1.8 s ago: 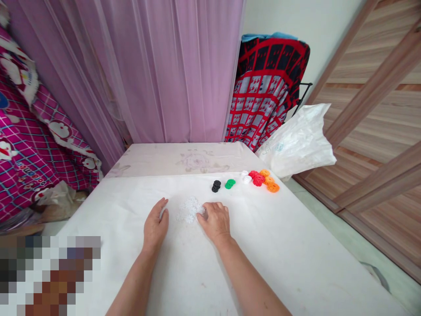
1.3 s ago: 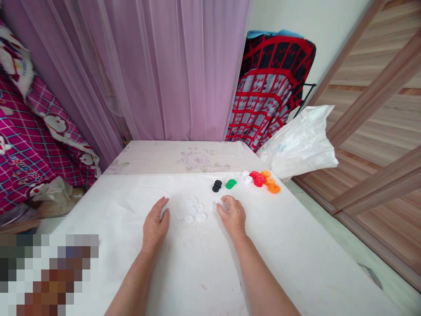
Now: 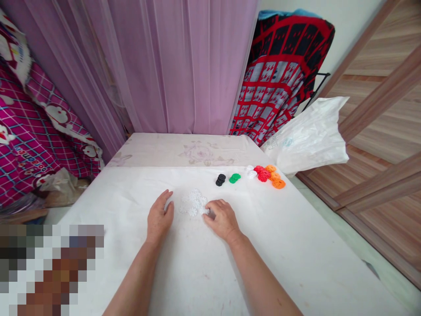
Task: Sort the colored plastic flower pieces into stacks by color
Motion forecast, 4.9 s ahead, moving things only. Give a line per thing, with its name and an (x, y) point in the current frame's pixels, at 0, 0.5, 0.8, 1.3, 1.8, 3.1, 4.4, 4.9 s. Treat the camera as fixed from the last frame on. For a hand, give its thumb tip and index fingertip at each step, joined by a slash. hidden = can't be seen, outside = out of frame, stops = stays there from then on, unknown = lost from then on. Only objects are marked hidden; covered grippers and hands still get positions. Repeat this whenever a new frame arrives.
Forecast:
white flower piece: (205, 211) (219, 198) (217, 201) hidden hidden hidden hidden hidden
white flower piece: hidden (202, 211) (202, 211) (203, 210) (217, 201) hidden hidden hidden
right hand: (206, 214)/(205, 211) (221, 201)/(221, 197) (219, 203)/(217, 199) (206, 212)/(205, 210) (222, 200)/(225, 196) (206, 203)/(205, 198) (199, 207)/(197, 203) (201, 205)/(201, 199)

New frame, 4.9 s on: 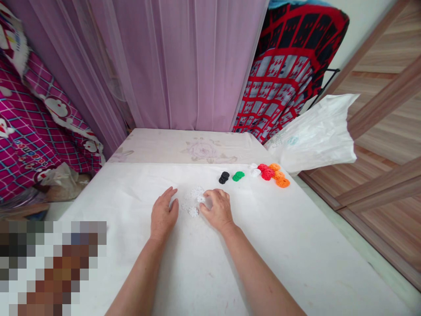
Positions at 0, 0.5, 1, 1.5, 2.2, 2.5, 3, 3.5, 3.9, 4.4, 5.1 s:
white flower piece: (202, 200) (222, 197) (221, 198) hidden hidden hidden hidden hidden hidden hidden hidden
white flower piece: hidden (200, 202) (200, 202) (200, 203) (224, 195) (221, 198) hidden hidden hidden hidden hidden
white flower piece: (194, 212) (194, 212) (194, 212) (194, 212) (194, 212) (194, 212) (194, 212) (195, 211) (222, 196) (221, 197) hidden
right hand: (204, 203)/(204, 197) (224, 200)/(226, 192) (224, 199)/(224, 195) (201, 206)/(200, 202) (227, 197)/(231, 189) (224, 199)/(226, 191) (207, 209)/(206, 208) (197, 212)/(196, 208) (225, 199)/(224, 197) (222, 199)/(221, 197) (199, 211)/(197, 204)

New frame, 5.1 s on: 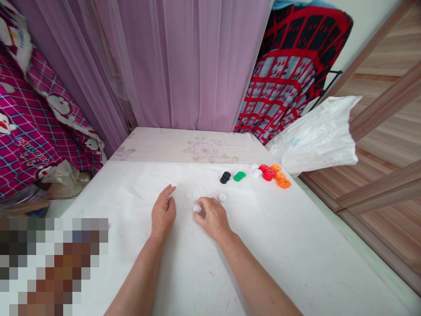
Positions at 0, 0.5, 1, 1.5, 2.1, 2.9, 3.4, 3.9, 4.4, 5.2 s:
white flower piece: (197, 208) (223, 195) hidden hidden hidden hidden hidden hidden hidden hidden
white flower piece: hidden (187, 205) (187, 205) (188, 205) (222, 195) hidden hidden hidden hidden hidden
white flower piece: hidden hidden hidden hidden hidden (202, 192) (224, 187) (222, 195) hidden hidden
left hand: (170, 198)/(175, 188) (171, 198)/(175, 188) (167, 197)/(171, 187) stops
right hand: (200, 210)/(198, 204) (224, 199)/(225, 191) (216, 201)/(214, 198) (190, 209)/(187, 204) (225, 198)/(228, 191) (203, 195)/(203, 191) (224, 190)/(226, 184) (226, 198)/(224, 190) (211, 191)/(205, 186) (205, 194)/(202, 183)

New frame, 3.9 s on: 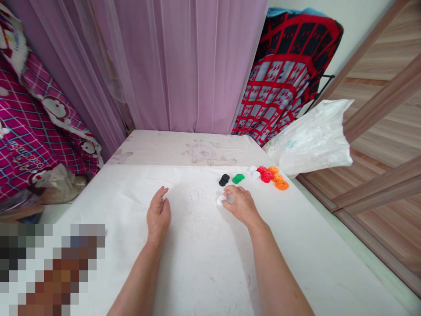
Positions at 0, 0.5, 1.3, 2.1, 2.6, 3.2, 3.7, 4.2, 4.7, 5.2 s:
white flower piece: hidden hidden (203, 190) (222, 197) hidden hidden hidden hidden hidden hidden
white flower piece: hidden hidden hidden hidden hidden (194, 198) (215, 189) (222, 197) hidden hidden
right hand: (225, 201)/(223, 193) (211, 194)/(204, 189) (204, 196)/(201, 186) (224, 201)/(220, 188) (200, 196)/(194, 190) (196, 200)/(193, 198) (215, 194)/(211, 186) (226, 201)/(221, 194) (213, 195)/(208, 191) (200, 198)/(196, 187)

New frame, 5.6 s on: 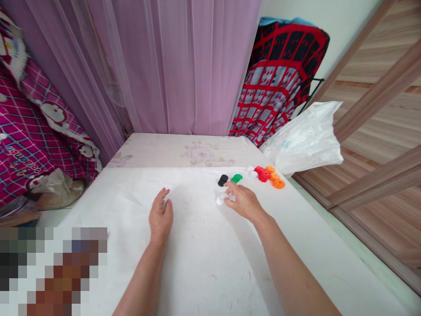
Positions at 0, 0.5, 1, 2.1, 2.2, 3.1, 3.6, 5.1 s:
stack of green flower pieces: (236, 178) (236, 178) (236, 178) (236, 178) (236, 178) (236, 178) (236, 178) (259, 186)
stack of white flower pieces: (220, 202) (220, 202) (220, 202) (221, 199) (221, 199) (254, 181) stops
right hand: (227, 199)/(223, 187) (215, 196)/(210, 190) (190, 204)/(186, 193) (221, 205)/(220, 187) (221, 203)/(221, 186) (252, 184)/(259, 177) (253, 182)/(258, 178) (254, 189)/(266, 181)

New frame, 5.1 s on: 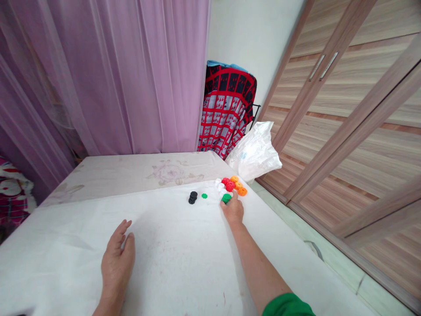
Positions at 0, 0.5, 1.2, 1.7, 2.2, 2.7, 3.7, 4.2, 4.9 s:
stack of black flower pieces: (193, 197) (193, 197) (193, 197) (193, 197) (193, 197) (193, 197) (206, 190) (202, 189) (207, 191)
single green flower piece: (205, 196) (205, 196) (222, 196) hidden hidden hidden hidden hidden hidden
right hand: (224, 201)/(233, 191) (218, 202)/(215, 195) (221, 199)/(225, 188) (231, 198)/(233, 191) (237, 202)/(232, 200) (190, 205)/(198, 188) (204, 194)/(212, 186) (201, 192)/(206, 184) (206, 194)/(212, 186)

